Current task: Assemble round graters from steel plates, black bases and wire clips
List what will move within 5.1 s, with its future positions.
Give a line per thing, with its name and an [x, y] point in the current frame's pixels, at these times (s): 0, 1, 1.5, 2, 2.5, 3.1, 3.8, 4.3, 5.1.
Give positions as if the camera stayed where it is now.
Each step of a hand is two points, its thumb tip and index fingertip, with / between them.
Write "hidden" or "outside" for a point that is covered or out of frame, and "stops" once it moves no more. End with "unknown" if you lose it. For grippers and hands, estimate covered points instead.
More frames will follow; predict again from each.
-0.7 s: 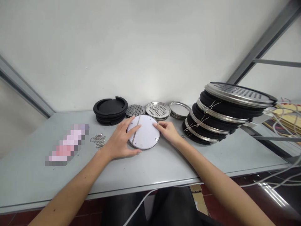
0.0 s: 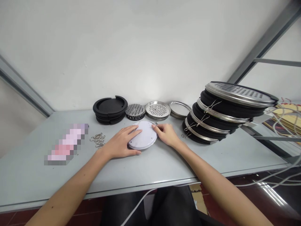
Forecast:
round perforated steel plate with white underside: [142, 135] [142, 131] [143, 132] [142, 133] [145, 133] [154, 133] [155, 134] [154, 134] [156, 136]
round black base: [110, 105] [110, 105] [110, 105] [110, 105] [110, 105] [110, 105] [112, 106] [130, 106] [150, 122]
left hand: [139, 154]/[142, 130] [140, 140]/[140, 127] [139, 145]/[141, 128] [139, 147]/[140, 126] [140, 143]/[139, 128] [135, 123]/[136, 118] [118, 117]/[119, 113] [127, 120]/[129, 116] [134, 127]/[137, 116]
right hand: [152, 125]/[158, 135] [150, 140]/[149, 132] [149, 143]/[147, 136] [146, 147]/[144, 136] [151, 134]/[151, 137] [155, 127]/[154, 128] [154, 129]/[153, 128] [155, 127]/[152, 122] [161, 121]/[158, 118]

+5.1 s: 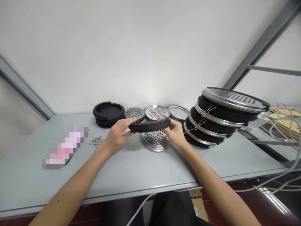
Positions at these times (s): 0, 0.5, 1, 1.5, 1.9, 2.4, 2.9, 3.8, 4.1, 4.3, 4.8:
round perforated steel plate with white underside: [155, 139] [155, 139] [155, 137] [156, 136] [152, 136] [152, 135] [150, 136] [148, 137] [147, 137] [145, 140] [145, 140]
round black base: [150, 126] [147, 127] [126, 129] [126, 138] [131, 139] [134, 138] [134, 141] [134, 142] [135, 143] [136, 145] [136, 145]
left hand: [134, 131]/[137, 119] [142, 140]/[146, 132] [118, 139]/[122, 134] [118, 154]/[122, 150] [127, 154]/[134, 150] [133, 135]/[132, 126] [133, 136]/[138, 132] unknown
right hand: [160, 124]/[158, 122] [158, 130]/[152, 130] [149, 157]/[146, 127] [153, 149]/[146, 125] [151, 148]/[142, 133] [151, 147]/[142, 137] [149, 151]/[138, 142] [153, 134]/[152, 128] [150, 139]/[149, 127] [149, 142]/[147, 129] [151, 148]/[150, 126]

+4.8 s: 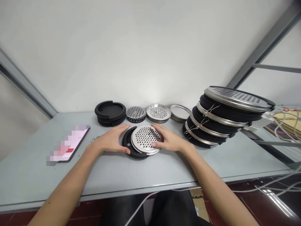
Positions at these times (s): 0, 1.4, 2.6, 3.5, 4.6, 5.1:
round black base: [137, 144] [138, 143] [140, 140] [140, 140] [141, 138] [142, 138]
left hand: [130, 154]/[132, 126] [133, 158]/[138, 127] [130, 150]/[134, 134] [131, 151]/[135, 126] stops
right hand: [152, 147]/[151, 125] [149, 157]/[146, 130] [153, 152]/[149, 127] [149, 154]/[147, 128] [152, 150]/[150, 126] [152, 149]/[150, 126]

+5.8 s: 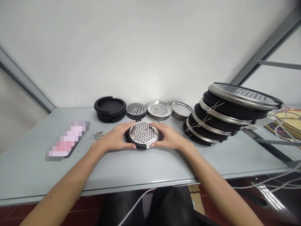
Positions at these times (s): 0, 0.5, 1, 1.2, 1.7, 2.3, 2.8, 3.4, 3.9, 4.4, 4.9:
small wire clip: hidden hidden hidden hidden [102, 132] [116, 130] [116, 130] [120, 131] stops
left hand: [136, 148]/[136, 122] [139, 147]/[138, 122] [121, 127]/[121, 120] [111, 128]/[110, 126] [104, 134]/[105, 130] [116, 129]/[119, 129] [117, 132]/[121, 128] [119, 132]/[124, 131] [123, 133]/[128, 129] [122, 132]/[127, 129] [122, 130]/[126, 131]
right hand: [151, 148]/[148, 124] [151, 149]/[150, 126] [147, 149]/[144, 128] [148, 149]/[144, 128] unknown

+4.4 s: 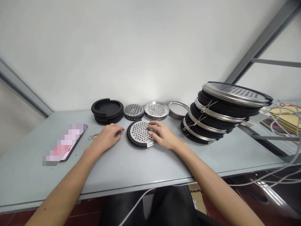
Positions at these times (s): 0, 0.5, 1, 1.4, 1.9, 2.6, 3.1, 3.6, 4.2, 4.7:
round perforated steel plate with white underside: [142, 133] [140, 134] [141, 131] [141, 131] [141, 133] [141, 120] [141, 114] [149, 150] stops
round black base: [141, 135] [138, 135] [138, 138] [138, 138] [139, 136] [136, 127] [135, 127] [137, 139] stops
small wire clip: [120, 132] [120, 132] [137, 136] [141, 140] [151, 124] [157, 120] [155, 122] [152, 124] stops
left hand: [119, 134]/[125, 131] [120, 132]/[124, 132] [136, 134]/[134, 132] [140, 140]/[139, 139] [137, 150]/[139, 129] [127, 130]/[130, 128] [120, 121]/[122, 126] [131, 128]/[129, 120] [136, 135]/[136, 129] [139, 158]/[141, 130]
right hand: [149, 132]/[146, 129] [150, 131]/[147, 126] [145, 139]/[141, 132] [141, 145]/[138, 140] [151, 126]/[149, 127] [158, 118]/[156, 122] [155, 120]/[154, 124] [150, 124]/[150, 126] [151, 125]/[150, 125] [153, 121]/[151, 121]

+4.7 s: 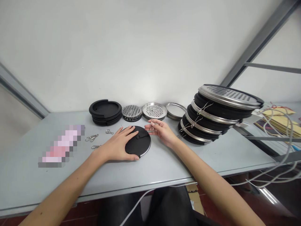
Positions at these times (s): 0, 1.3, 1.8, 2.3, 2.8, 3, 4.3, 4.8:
small wire clip: [152, 127] [147, 128] [145, 130] [145, 130] [144, 132] [144, 132] [149, 125] [151, 125]
left hand: [138, 159]/[140, 131] [143, 134]/[144, 124] [145, 134]/[146, 126] [142, 131]/[144, 128] [142, 131]/[145, 128] [142, 130]/[145, 128] [139, 137]/[142, 124] [140, 138]/[142, 126]
right hand: [151, 122]/[150, 122] [150, 127]/[149, 125] [147, 130]/[147, 128] [147, 131]/[145, 130] [146, 134]/[144, 131] [146, 134]/[144, 131] [151, 126]/[147, 124] [152, 127]/[149, 125]

